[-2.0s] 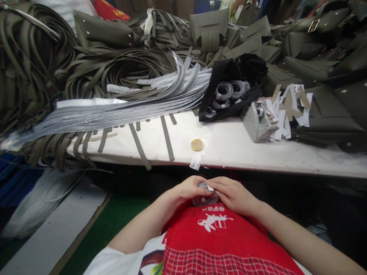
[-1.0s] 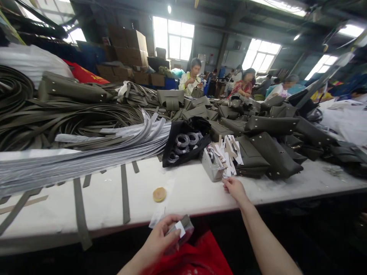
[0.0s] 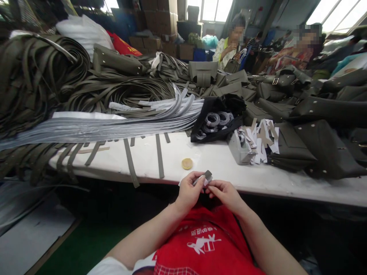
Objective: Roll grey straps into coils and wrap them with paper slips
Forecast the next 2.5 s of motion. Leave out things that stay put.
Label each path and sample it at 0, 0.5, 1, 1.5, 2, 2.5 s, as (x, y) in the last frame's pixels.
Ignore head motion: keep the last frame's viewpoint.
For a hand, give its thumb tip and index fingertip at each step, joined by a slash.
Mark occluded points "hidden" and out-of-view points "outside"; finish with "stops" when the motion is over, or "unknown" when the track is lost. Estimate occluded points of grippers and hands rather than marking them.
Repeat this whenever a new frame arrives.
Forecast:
grey strap in clear sleeve: (203, 180) (224, 152) (213, 114) hidden hidden hidden
white paper slip: (205, 182) (220, 151) hidden hidden hidden hidden
left hand: (205, 179)/(205, 176) (204, 158)/(208, 148) (193, 116)/(196, 105) (164, 132)/(162, 127) (154, 134)/(157, 134) (171, 160)/(173, 162)
right hand: (207, 186)/(205, 190) (222, 157)/(223, 151) (213, 116)/(212, 112) (206, 154)/(204, 151) (199, 169)/(198, 169) (184, 139)/(184, 142)

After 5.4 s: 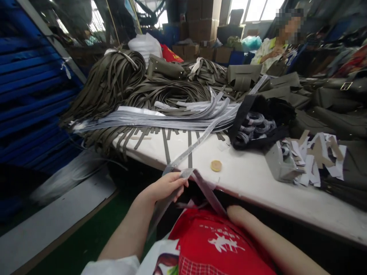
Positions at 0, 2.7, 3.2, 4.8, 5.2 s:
grey strap in clear sleeve: (192, 174) (210, 169) (217, 170) (194, 154) (188, 132)
left hand: (188, 180)/(186, 188) (210, 169)/(211, 160) (216, 153)/(231, 173) (190, 135)/(194, 154) (175, 118)/(189, 118)

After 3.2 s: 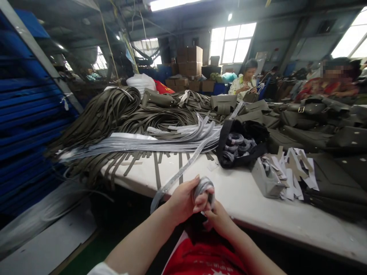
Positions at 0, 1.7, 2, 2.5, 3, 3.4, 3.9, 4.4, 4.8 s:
grey strap in clear sleeve: (204, 191) (181, 177) (175, 156) (206, 190) (209, 202) (225, 254) (220, 253) (226, 251) (224, 251)
left hand: (199, 175)/(213, 193) (177, 159)/(180, 177) (163, 145)/(175, 145) (209, 189)/(201, 203) (199, 184)/(213, 197) (222, 236)/(230, 230) (226, 237)/(225, 248) (230, 238)/(230, 252) unknown
right hand: (202, 205)/(198, 198) (205, 199)/(204, 190) (196, 209)/(191, 215) (217, 196)/(220, 199) unknown

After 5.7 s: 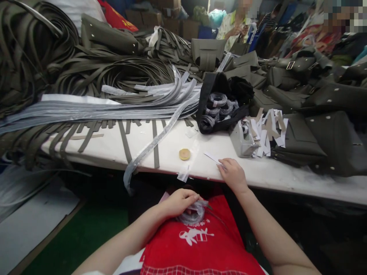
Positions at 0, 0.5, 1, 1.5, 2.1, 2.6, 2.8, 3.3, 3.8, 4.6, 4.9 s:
grey strap in clear sleeve: (193, 212) (190, 211) (190, 211) (188, 212) (185, 209) (186, 212) (187, 212) (190, 215) (189, 215) (183, 206) (188, 197)
white paper slip: (214, 160) (213, 159) (212, 158) (215, 151) (201, 207) (195, 205) (197, 202) (196, 205) (194, 202) (190, 198) (195, 192)
left hand: (201, 197)/(202, 205) (199, 196)/(201, 203) (198, 197)/(201, 202) (197, 197)/(200, 202) (195, 191)/(198, 199) (196, 193)/(193, 203) (195, 196)/(195, 205) (198, 206)/(197, 213) (195, 204)/(193, 206) (195, 204)/(193, 196) (196, 189)/(197, 187)
right hand: (220, 166)/(219, 163) (219, 163)/(218, 163) (219, 162)/(219, 163) (223, 157)/(222, 157) (207, 213)/(197, 212) (201, 209)/(195, 204) (197, 204)/(197, 204) (196, 193)/(197, 204) (197, 198)/(195, 206) (197, 209)/(188, 196) (203, 203)/(194, 187)

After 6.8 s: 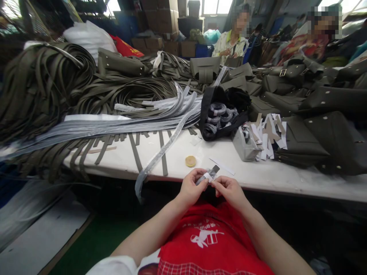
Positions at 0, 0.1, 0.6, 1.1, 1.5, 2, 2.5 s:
grey strap in clear sleeve: (207, 177) (206, 178) (204, 174) (230, 108) (219, 123) stops
grey strap in clear sleeve: (167, 144) (167, 144) (167, 144) (167, 144) (159, 151) (155, 174) (163, 195)
left hand: (210, 180)/(206, 174) (209, 179)/(206, 174) (203, 175)/(202, 174) (183, 170)/(183, 163) (146, 168)/(144, 167) unknown
right hand: (211, 182)/(213, 188) (210, 181)/(212, 189) (204, 178)/(202, 186) (228, 112)/(229, 112) (212, 130)/(214, 124) (166, 162)/(160, 158) unknown

